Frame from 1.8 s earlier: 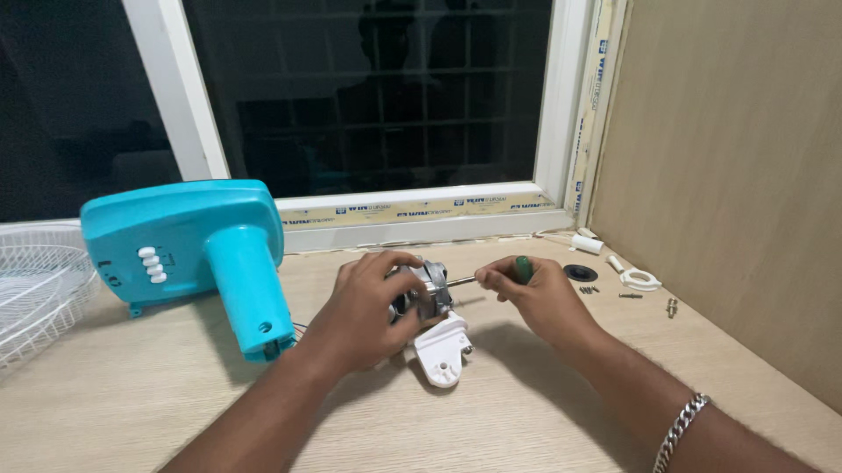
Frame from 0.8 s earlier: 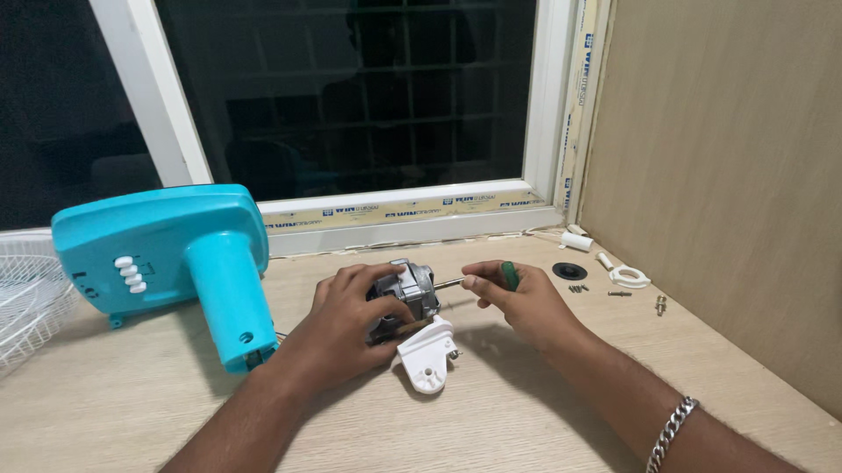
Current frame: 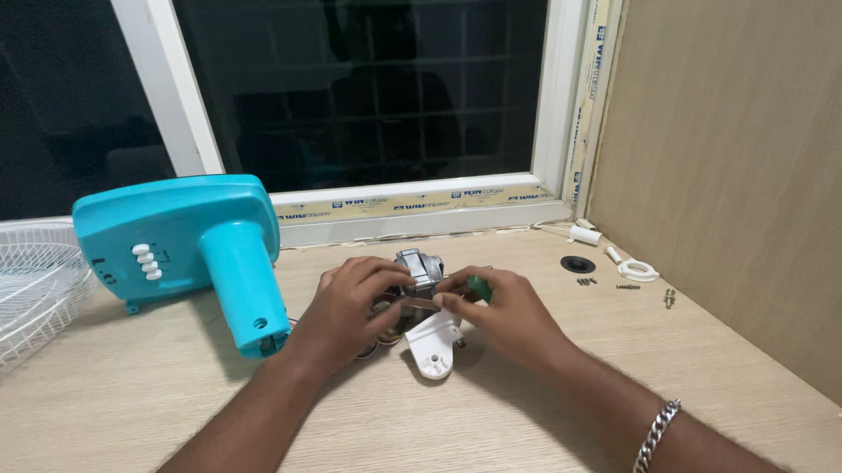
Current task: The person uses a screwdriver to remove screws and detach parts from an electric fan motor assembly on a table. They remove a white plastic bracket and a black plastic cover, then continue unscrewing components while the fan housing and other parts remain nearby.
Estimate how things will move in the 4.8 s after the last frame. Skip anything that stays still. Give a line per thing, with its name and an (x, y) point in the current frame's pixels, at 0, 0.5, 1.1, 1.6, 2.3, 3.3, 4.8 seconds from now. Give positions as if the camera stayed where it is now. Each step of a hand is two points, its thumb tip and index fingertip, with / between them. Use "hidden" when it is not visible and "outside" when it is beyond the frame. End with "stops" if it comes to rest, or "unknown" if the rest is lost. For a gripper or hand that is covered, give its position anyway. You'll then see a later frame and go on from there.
green-handled screwdriver: (480, 289) (518, 274) (535, 282) (559, 278) (576, 285) (581, 287) (638, 277)
left hand: (406, 311)/(407, 287) (401, 302)/(384, 282) (401, 286)/(393, 276) (392, 273)/(399, 260) (393, 278)/(398, 262) (406, 316)/(408, 302) (422, 325)/(421, 310)
right hand: (444, 303)/(445, 294) (478, 261)/(475, 258) (499, 252)/(487, 244) (523, 246)/(517, 241) (543, 248)/(534, 243) (548, 244)/(541, 253) (632, 296)/(625, 286)

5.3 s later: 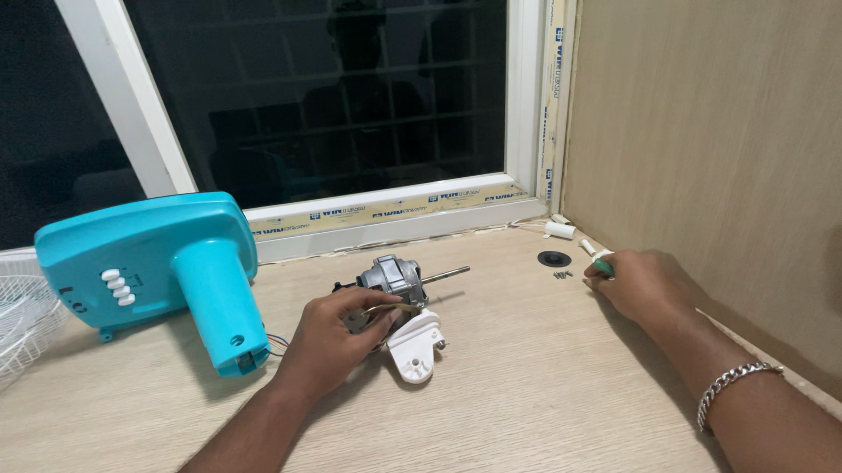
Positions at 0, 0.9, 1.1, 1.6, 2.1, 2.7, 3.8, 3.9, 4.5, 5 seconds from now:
green-handled screwdriver: (604, 268) (469, 302) (469, 307) (450, 304) (463, 293) (454, 269) (472, 264) (463, 277) (449, 310) (454, 302)
left hand: (394, 321)/(397, 306) (370, 344)/(370, 318) (374, 329)/(367, 283) (350, 299)/(325, 269) (363, 295)/(343, 275) (368, 343)/(344, 294) (342, 320)/(344, 302) (351, 322)/(349, 303) (357, 339)/(349, 305) (340, 302)/(329, 278)
right hand: (595, 285)/(593, 278) (430, 308)/(442, 312) (434, 318)/(450, 312) (414, 322)/(419, 328) (437, 310)/(441, 316) (418, 274)/(436, 294) (438, 282)/(450, 278) (421, 301)/(435, 289) (419, 341)/(425, 320) (416, 332)/(416, 310)

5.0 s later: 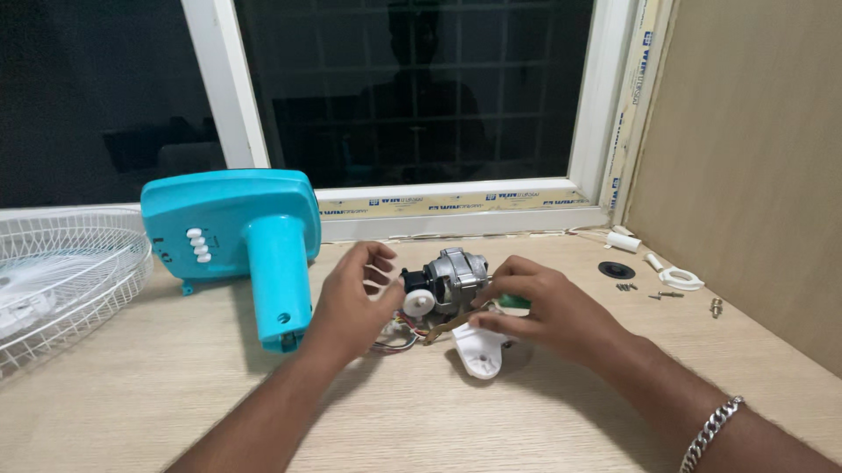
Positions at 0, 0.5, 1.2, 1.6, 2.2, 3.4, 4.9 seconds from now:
green-handled screwdriver: (513, 302) (509, 308) (495, 314) (498, 298) (491, 298) (552, 270) (526, 238)
fan motor assembly with white bracket: (454, 281) (455, 289) (449, 292) (452, 283) (448, 286) (427, 288) (434, 281)
left hand: (399, 287)/(390, 263) (416, 298)/(417, 283) (412, 337)/(419, 297) (432, 313)/(423, 280) (446, 313)/(429, 272) (430, 337)/(407, 261) (446, 323)/(423, 246)
right hand: (473, 326)/(472, 306) (472, 329)/(477, 316) (451, 349)/(466, 307) (469, 307)/(477, 277) (453, 302)/(484, 262) (536, 252)/(510, 243) (506, 245)/(514, 231)

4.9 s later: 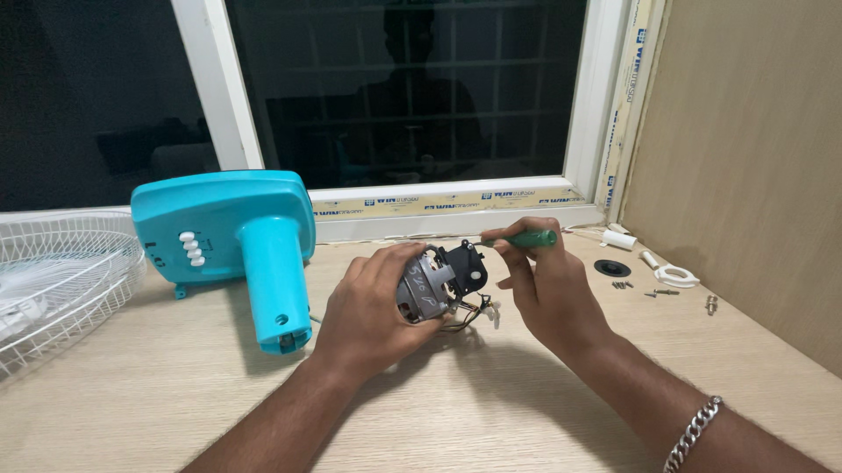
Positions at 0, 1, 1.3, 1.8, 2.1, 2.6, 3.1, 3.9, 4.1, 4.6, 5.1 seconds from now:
green-handled screwdriver: (524, 239) (500, 233) (501, 247) (504, 257) (506, 249) (478, 234) (480, 225) (514, 209) (507, 215) (504, 219) (502, 222)
right hand: (504, 246)/(511, 233) (492, 245)/(489, 211) (484, 258)/(489, 235) (477, 271)/(478, 241) (486, 260)/(495, 220) (457, 251)/(465, 223) (465, 236)/(469, 206) (526, 197)/(534, 187) (515, 202)/(527, 194) (508, 210)/(518, 196) (502, 215)/(514, 200)

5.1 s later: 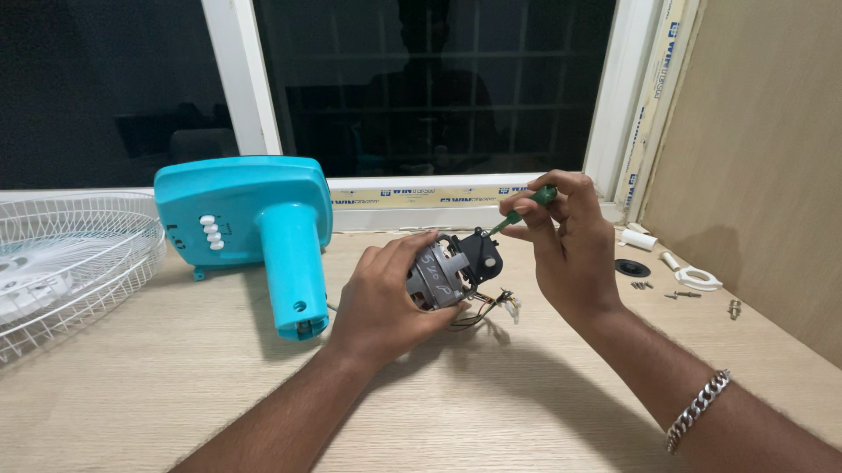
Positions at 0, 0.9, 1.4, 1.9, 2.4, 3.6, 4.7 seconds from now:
green-handled screwdriver: (524, 209) (501, 211) (507, 212) (507, 212) (518, 212) (503, 228) (505, 217)
left hand: (464, 313)/(432, 237) (459, 308)/(431, 235) (459, 312)/(431, 237) (460, 310)/(428, 237) (458, 312)/(434, 241) (455, 317)/(420, 249) (463, 324)/(426, 254)
right hand: (524, 201)/(537, 187) (490, 222)/(499, 187) (495, 222)/(499, 188) (503, 223)/(496, 188) (519, 223)/(511, 188) (489, 248)/(478, 224) (498, 230)/(500, 189)

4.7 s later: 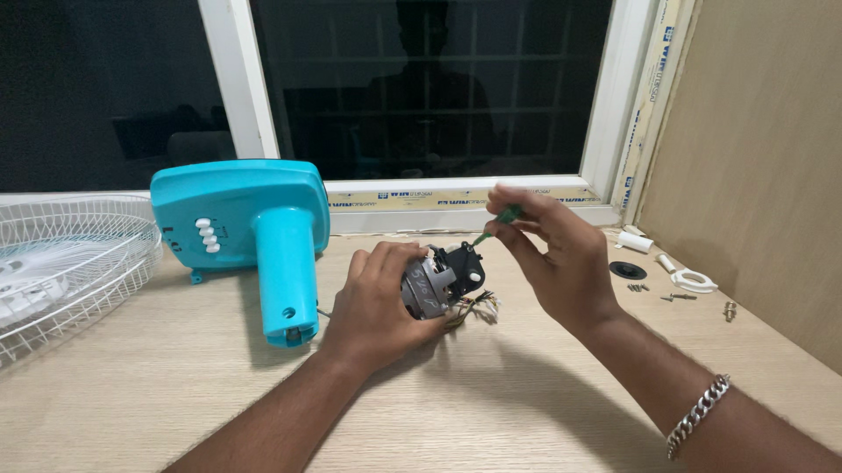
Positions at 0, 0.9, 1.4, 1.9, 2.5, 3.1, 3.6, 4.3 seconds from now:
green-handled screwdriver: (500, 221) (534, 223) (557, 250) (544, 256) (542, 251) (543, 255) (540, 256) (521, 265)
fan motor assembly with white bracket: (435, 282) (446, 285) (443, 295) (438, 308) stops
left hand: (459, 327)/(422, 257) (459, 336)/(433, 261) (471, 314)/(443, 276) (473, 300)/(466, 247) (486, 295)/(477, 261) (475, 302)/(482, 280) (485, 309)/(479, 295) (480, 298)/(471, 281)
right hand: (494, 233)/(496, 193) (517, 226)/(513, 208) (575, 199)/(558, 221) (595, 222)/(562, 231) (590, 209)/(559, 222) (526, 221)/(528, 246) (533, 226)/(525, 245) (487, 274)/(483, 278)

